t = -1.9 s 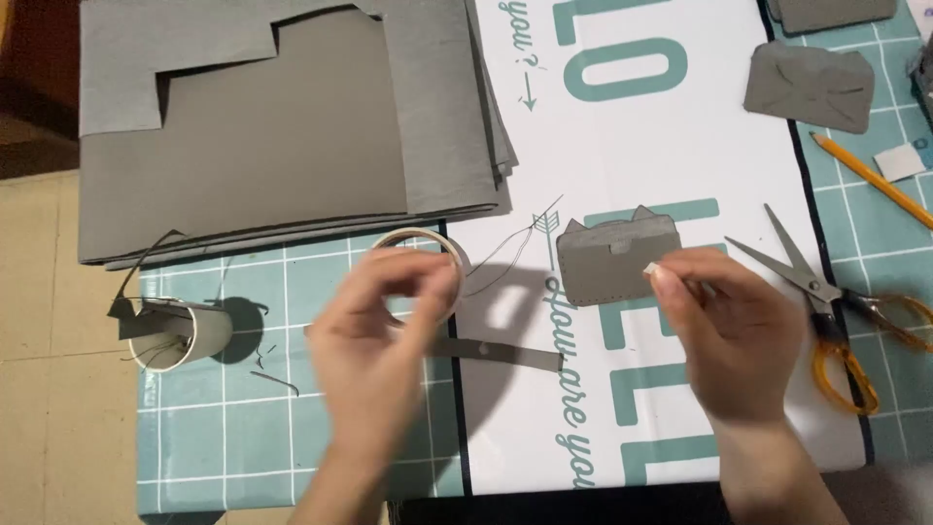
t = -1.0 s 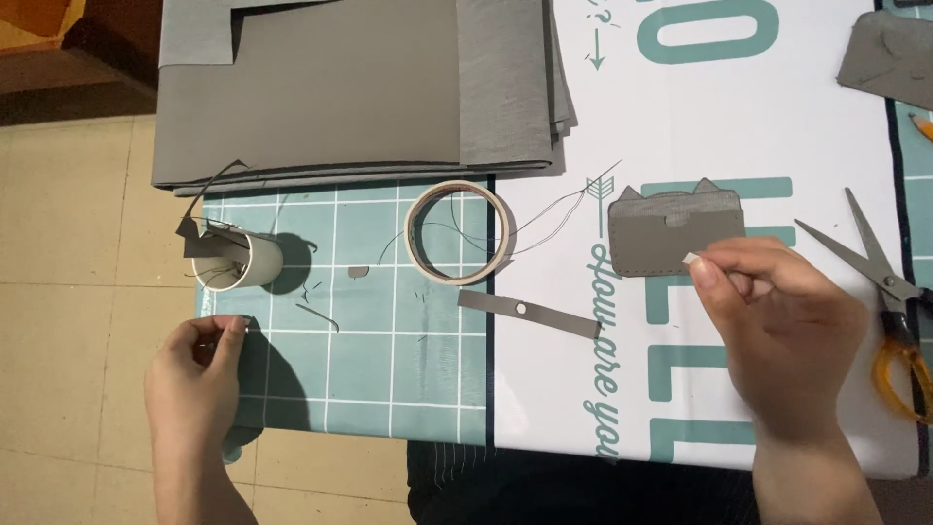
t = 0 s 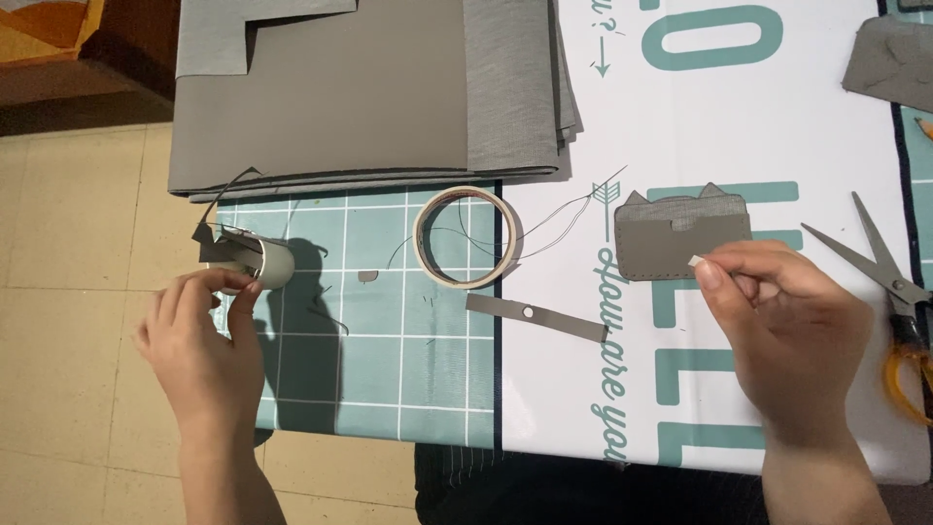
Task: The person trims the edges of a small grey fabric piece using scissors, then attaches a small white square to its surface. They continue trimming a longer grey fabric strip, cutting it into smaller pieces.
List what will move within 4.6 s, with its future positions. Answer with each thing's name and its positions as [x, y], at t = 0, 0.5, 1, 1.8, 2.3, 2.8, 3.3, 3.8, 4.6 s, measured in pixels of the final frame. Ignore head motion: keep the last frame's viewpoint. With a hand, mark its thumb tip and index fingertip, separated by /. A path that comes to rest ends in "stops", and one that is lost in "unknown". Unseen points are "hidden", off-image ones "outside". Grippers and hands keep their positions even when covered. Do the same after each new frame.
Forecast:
orange-handled scissors: [898, 290] [898, 290] [898, 290] [898, 290] [898, 290] [898, 290] [898, 290] [898, 290] outside
tiny grey fabric piece with white tape: [694, 261] [694, 260] [685, 260] [695, 263] [711, 264] [712, 272] [695, 280] [671, 227] [673, 225]
left hand: [246, 286]/[247, 291] [248, 275]/[212, 255] [240, 236]/[232, 236] [693, 269]/[703, 245] [692, 249]/[719, 244] [709, 272]/[714, 255] [701, 287]/[691, 280] [656, 227]/[662, 233] [654, 230]/[664, 231]
right hand: [707, 263]/[704, 267] [703, 264]/[704, 264] [693, 266]/[706, 271] [707, 277]/[697, 269] [706, 286]/[707, 272] [710, 291]/[715, 284] [690, 293]/[698, 297] outside [918, 378]/[932, 328]

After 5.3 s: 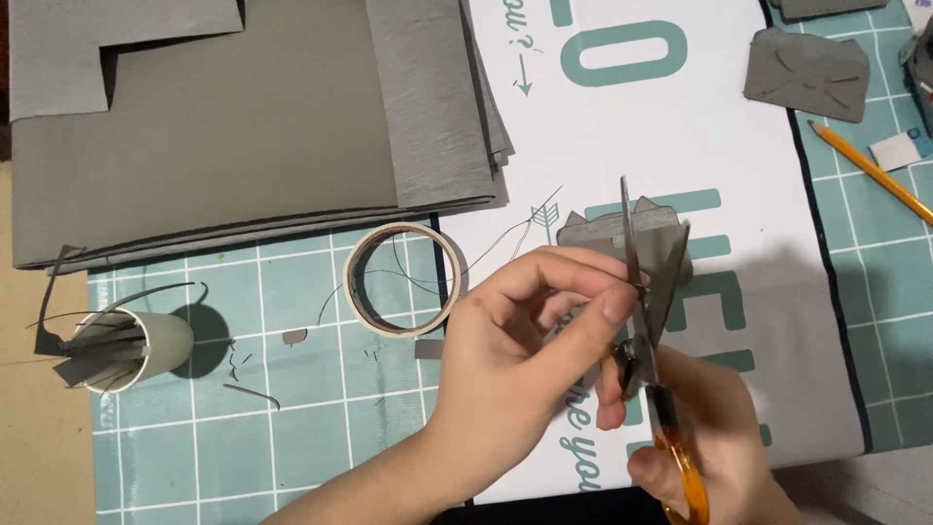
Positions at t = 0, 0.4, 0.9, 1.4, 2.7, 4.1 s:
orange-handled scissors: [652, 357] [641, 353] [637, 352] [682, 357] [663, 362] [656, 365]
tiny grey fabric piece with white tape: [641, 284] [639, 293] [629, 288] [630, 294] [646, 305] [633, 279]
left hand: [619, 304]/[622, 298] [622, 307]/[607, 316] [611, 301]/[608, 301] [620, 309]/[608, 302] [635, 324]/[623, 303] [616, 300]/[613, 272]
right hand: [635, 438]/[608, 412] [657, 441]/[617, 422] [638, 428]/[628, 437] [681, 425]/[656, 438] [641, 435]/[647, 440] [634, 434]/[646, 437]

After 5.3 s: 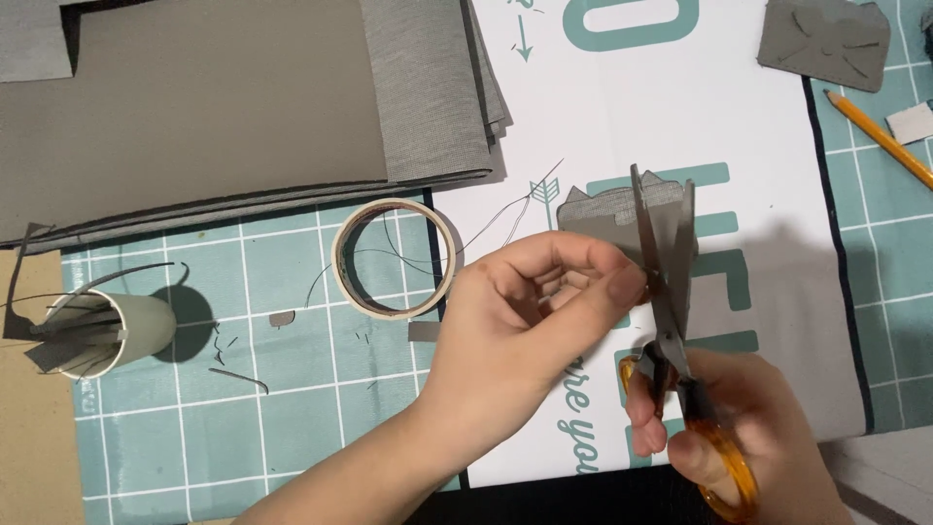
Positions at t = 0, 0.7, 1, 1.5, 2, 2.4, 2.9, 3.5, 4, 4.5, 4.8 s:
orange-handled scissors: [672, 350] [672, 349] [672, 349] [672, 353] [676, 345] [637, 336] [637, 331] [645, 333] [664, 347] [837, 296] [814, 280]
tiny grey fabric piece with white tape: [647, 276] [649, 273] [648, 273] [645, 276] [647, 268] [629, 252] [631, 258] [636, 263] [641, 278] hidden hidden
left hand: [632, 277]/[627, 286] [633, 283]/[628, 289] [636, 284]/[627, 292] [634, 282]/[624, 295] [629, 280]/[626, 281] [607, 263]/[608, 256] [619, 267]/[619, 272] [619, 273]/[612, 268] [625, 288]/[621, 290] [662, 319]/[639, 315] [619, 311]/[627, 329]
right hand: [660, 417]/[635, 418] [643, 407]/[645, 421] [636, 408]/[646, 421] [638, 420]/[651, 411] [643, 406]/[638, 422] [618, 392]/[593, 408] [621, 395]/[588, 402] [622, 396]/[612, 413] [634, 419]/[652, 424] [743, 340]/[775, 318] [813, 347]/[891, 320]

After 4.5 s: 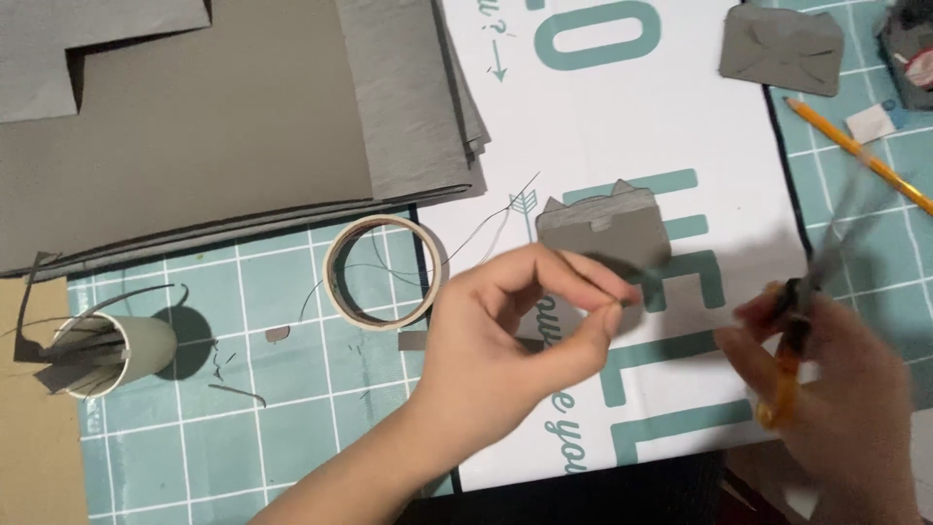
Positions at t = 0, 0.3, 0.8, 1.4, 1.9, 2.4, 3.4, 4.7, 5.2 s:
orange-handled scissors: [805, 292] [819, 281] [810, 310] [717, 339] [781, 328] [861, 303] [836, 413] [779, 462] [918, 309]
left hand: [621, 318]/[600, 316] [596, 315]/[603, 331] [658, 360]/[621, 366] [639, 324]/[630, 316] [471, 203]/[472, 215] [163, 357]/[7, 397] [397, 274]/[420, 297] [558, 368]/[563, 369] [57, 400]/[53, 391]
right hand: [720, 338]/[750, 316] [790, 343]/[859, 312] [776, 369]/[852, 317] [707, 354]/[749, 315] [762, 367]/[818, 319] [798, 344]/[878, 288] [744, 384]/[832, 340] [726, 406]/[788, 366] [843, 349]/[902, 288]

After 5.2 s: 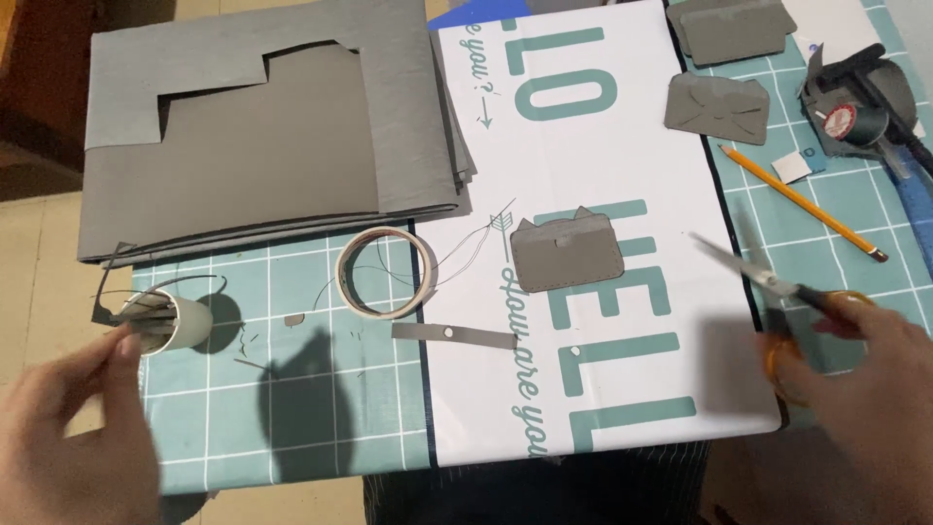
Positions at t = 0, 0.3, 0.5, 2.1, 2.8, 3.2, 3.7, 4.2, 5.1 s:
orange-handled scissors: [780, 292] [782, 273] [784, 271] [766, 260] stops
tiny grey fabric piece with white tape: [574, 350] [574, 350] [574, 350] [574, 350] [574, 350] [574, 350] [573, 350] [560, 206] [558, 209]
right hand: [780, 355]/[827, 302] [780, 333]/[825, 307] [781, 320]/[819, 301] unknown

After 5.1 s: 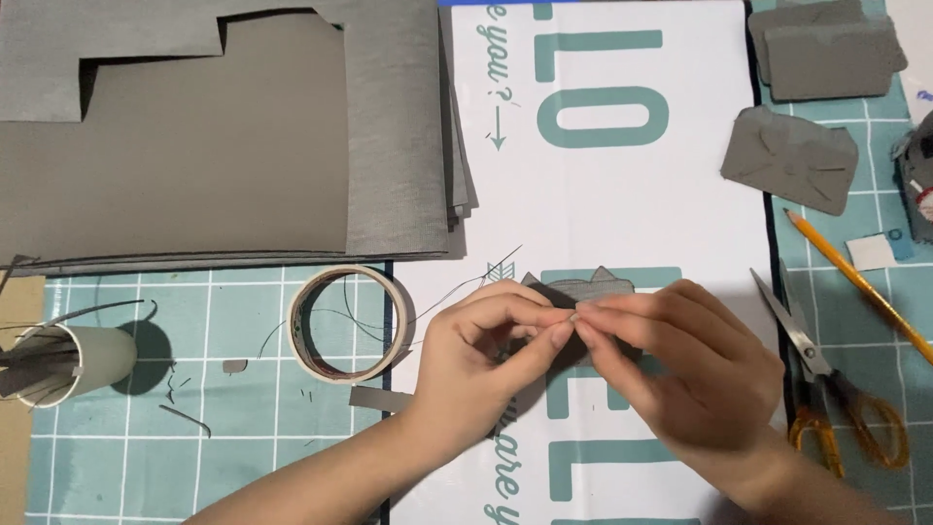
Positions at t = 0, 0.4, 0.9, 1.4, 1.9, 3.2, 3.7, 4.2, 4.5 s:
tiny grey fabric piece with white tape: [574, 314] [556, 312] [540, 337] [524, 349] [512, 354] hidden [518, 367] stops
left hand: [564, 330]/[570, 329] [562, 333]/[565, 332] [567, 340]/[565, 344] [562, 338]/[558, 341] [569, 345]/[562, 348] [564, 345]/[566, 349] [579, 356]/[576, 349] [578, 360]/[581, 356] [582, 360]/[583, 360]
right hand: [580, 316]/[586, 315] [576, 322]/[581, 317] [585, 324]/[579, 324] [582, 324]/[580, 327] [587, 330]/[587, 332] [599, 348]/[595, 339] [598, 354]/[602, 349] stops

